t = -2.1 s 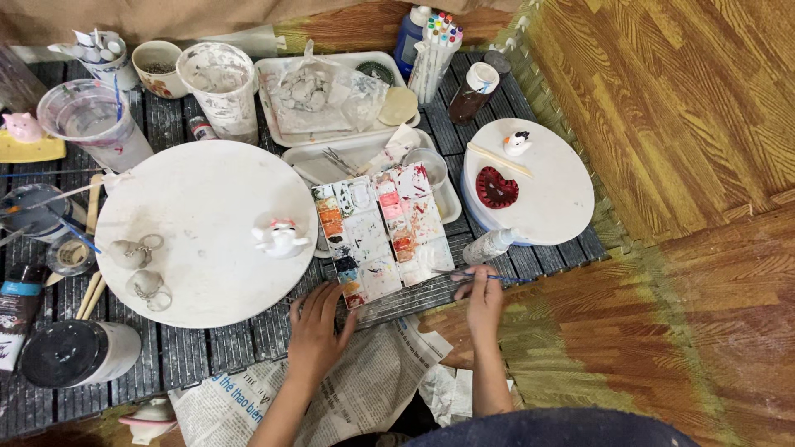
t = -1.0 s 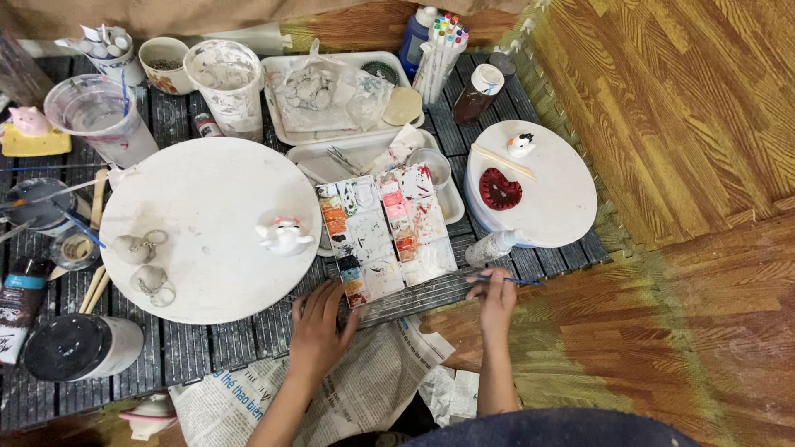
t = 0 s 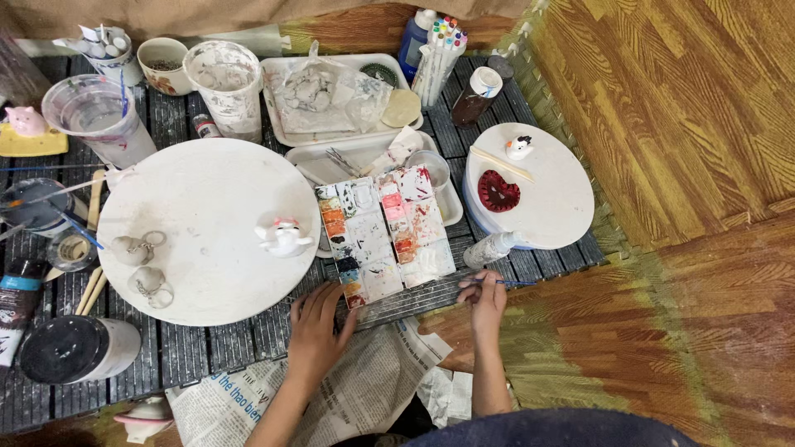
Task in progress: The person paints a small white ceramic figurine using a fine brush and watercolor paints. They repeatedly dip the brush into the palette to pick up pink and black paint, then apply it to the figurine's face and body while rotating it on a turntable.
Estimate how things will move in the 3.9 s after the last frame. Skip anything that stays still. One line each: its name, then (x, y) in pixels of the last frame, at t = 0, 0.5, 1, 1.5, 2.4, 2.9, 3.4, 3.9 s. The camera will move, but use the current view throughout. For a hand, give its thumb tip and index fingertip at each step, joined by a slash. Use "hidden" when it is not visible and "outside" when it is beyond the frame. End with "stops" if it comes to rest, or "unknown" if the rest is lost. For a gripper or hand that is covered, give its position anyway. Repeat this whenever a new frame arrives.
fine blue paintbrush: (494, 282) (484, 278) (494, 287) (491, 279) (340, 297) (348, 296) stops
left hand: (355, 312)/(339, 285) (355, 313)/(338, 286) (354, 311)/(338, 285) (355, 313)/(338, 286) (262, 325)/(239, 294) (260, 327)/(238, 296) stops
right hand: (491, 275)/(478, 277) (485, 270)/(474, 274) (486, 278)/(473, 281) (487, 273)/(475, 276) (324, 292)/(320, 287) (334, 290)/(329, 285) (331, 288)/(323, 284) (337, 287)/(332, 284)

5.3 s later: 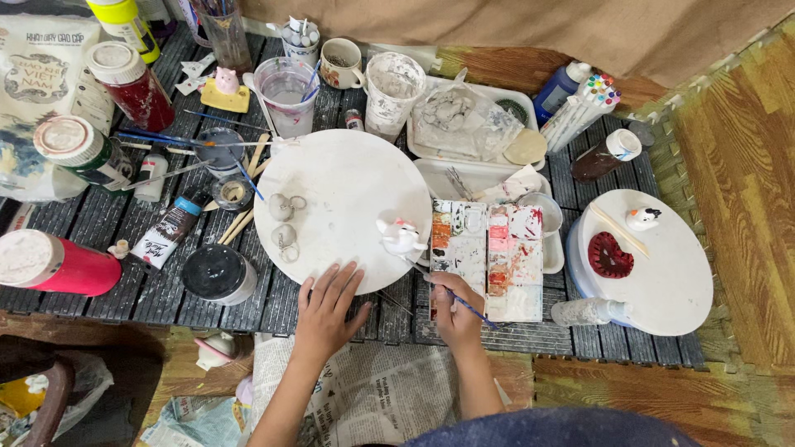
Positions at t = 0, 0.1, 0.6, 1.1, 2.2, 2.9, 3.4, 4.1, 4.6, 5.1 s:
fine blue paintbrush: (452, 294) (458, 298) (457, 309) (459, 308) (474, 277) (474, 264) (485, 268) (483, 269) (490, 270) (487, 257)
white and pink ceramic figurine: (400, 237) (400, 237) (400, 237) (405, 227) (410, 209) stops
left hand: (366, 304)/(358, 271) (365, 304)/(357, 271) (366, 304)/(358, 270) (379, 311)/(372, 276) (376, 319)/(372, 312) (376, 322)/(368, 316) stops
right hand: (443, 286)/(436, 281) (448, 289)/(442, 282) (443, 295)/(438, 290) (447, 295)/(445, 289) (457, 262)/(448, 257) (461, 253)/(455, 245) (468, 254)/(460, 248) (468, 254)/(461, 247) (473, 255)/(466, 247) (466, 247)/(461, 240)

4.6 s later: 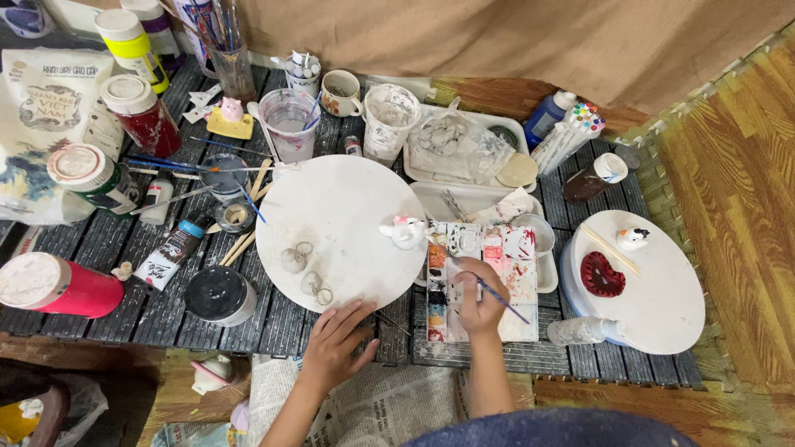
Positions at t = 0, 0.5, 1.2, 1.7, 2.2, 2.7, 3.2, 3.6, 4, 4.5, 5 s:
fine blue paintbrush: (486, 288) (483, 276) (466, 264) (467, 263) (490, 261) (492, 262) (464, 268) (478, 268) (458, 268) (445, 277) (441, 277)
right hand: (469, 273)/(463, 266) (463, 266)/(457, 259) (443, 258)/(446, 256) (444, 257)/(446, 255) (467, 253)/(469, 254) (463, 252)/(462, 252) (445, 262)/(444, 260) (452, 256)/(449, 254) (441, 260)/(438, 257) (430, 267)/(430, 264) (422, 262)/(424, 257)

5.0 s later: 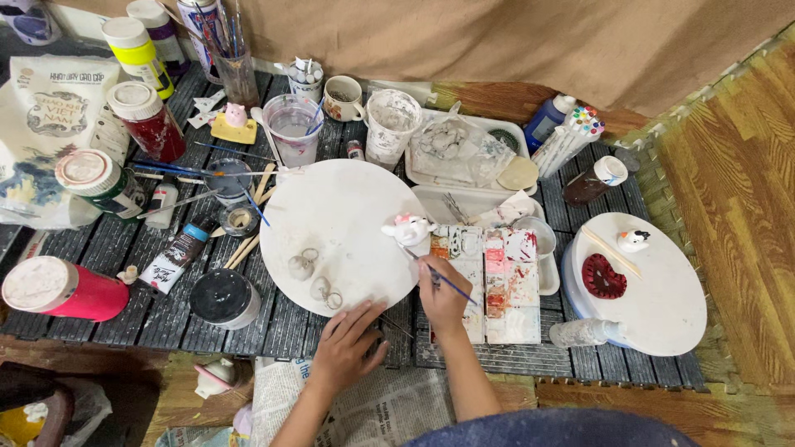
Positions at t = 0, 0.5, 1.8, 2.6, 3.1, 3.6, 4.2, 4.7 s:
fine blue paintbrush: (442, 278) (445, 271) (425, 277) (432, 285) (449, 290) (466, 297) (475, 300) (482, 273)
left hand: (383, 343)/(374, 340) (390, 342)/(382, 339) (390, 341)/(384, 338) (389, 343)/(382, 341) (380, 345)/(372, 343) (358, 335)/(353, 337) stops
right hand: (424, 264)/(426, 259) (431, 257)/(432, 254) (412, 262)/(414, 257) (424, 268)/(423, 263) (435, 272)/(432, 267) (447, 277)/(445, 271) (454, 275)/(453, 270) (466, 265)/(461, 262)

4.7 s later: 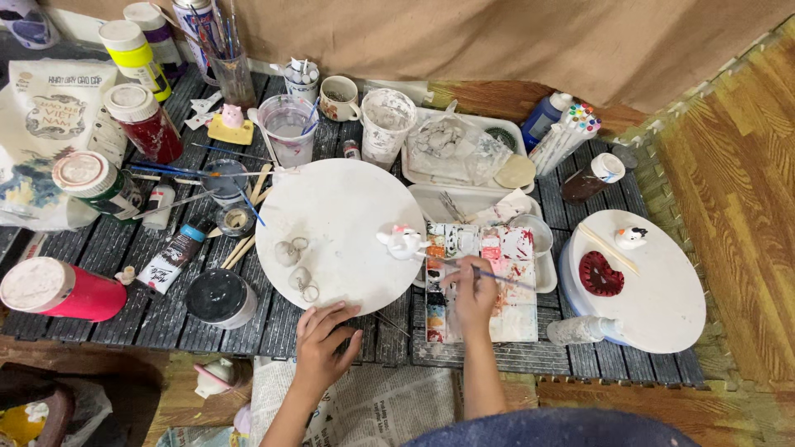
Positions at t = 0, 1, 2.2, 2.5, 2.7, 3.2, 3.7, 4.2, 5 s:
fine blue paintbrush: (482, 273) (492, 251) (512, 265) (497, 306) (501, 318) (526, 334) (521, 343) (469, 293) (459, 251)
white and pink ceramic figurine: (402, 242) (402, 242) (402, 242) (402, 242) (402, 242) (416, 229) (416, 230) (422, 228) (391, 188)
left hand: (358, 334)/(353, 337) (361, 332)/(357, 336) (364, 331)/(360, 335) (374, 329)/(378, 309) (380, 281)/(383, 254) (383, 241)/(410, 184) (389, 249)/(431, 200) (402, 331)/(414, 289) (377, 336)/(385, 327)
right hand: (466, 265)/(461, 262) (484, 245)/(475, 248) (510, 259)/(502, 255) (491, 288)/(480, 276) (496, 301)/(484, 289) (522, 320)/(509, 311) (518, 318)/(504, 312) (450, 279)/(445, 270) (448, 242)/(447, 239)

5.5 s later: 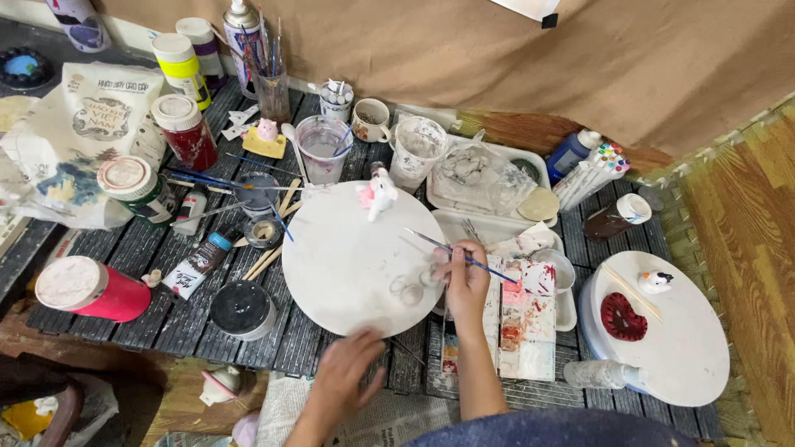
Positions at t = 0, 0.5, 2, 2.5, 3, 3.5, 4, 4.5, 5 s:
fine blue paintbrush: (462, 256) (479, 291) (434, 318) (393, 287) (391, 263) (392, 255) (395, 264) stops
white and pink ceramic figurine: (378, 194) (339, 203) (320, 257) (314, 268) stops
left hand: (381, 369)/(378, 345) (367, 346)/(354, 312) (300, 283)/(319, 225) (368, 359)/(340, 316) (371, 362)/(356, 321) stops
right hand: (457, 250)/(454, 247) (467, 284)/(471, 280) (428, 314)/(419, 308) (388, 283)/(386, 283) (393, 256)/(384, 260) (397, 247)/(389, 253) (392, 258)/(384, 262) (404, 259)/(394, 263) (396, 260)/(387, 264)

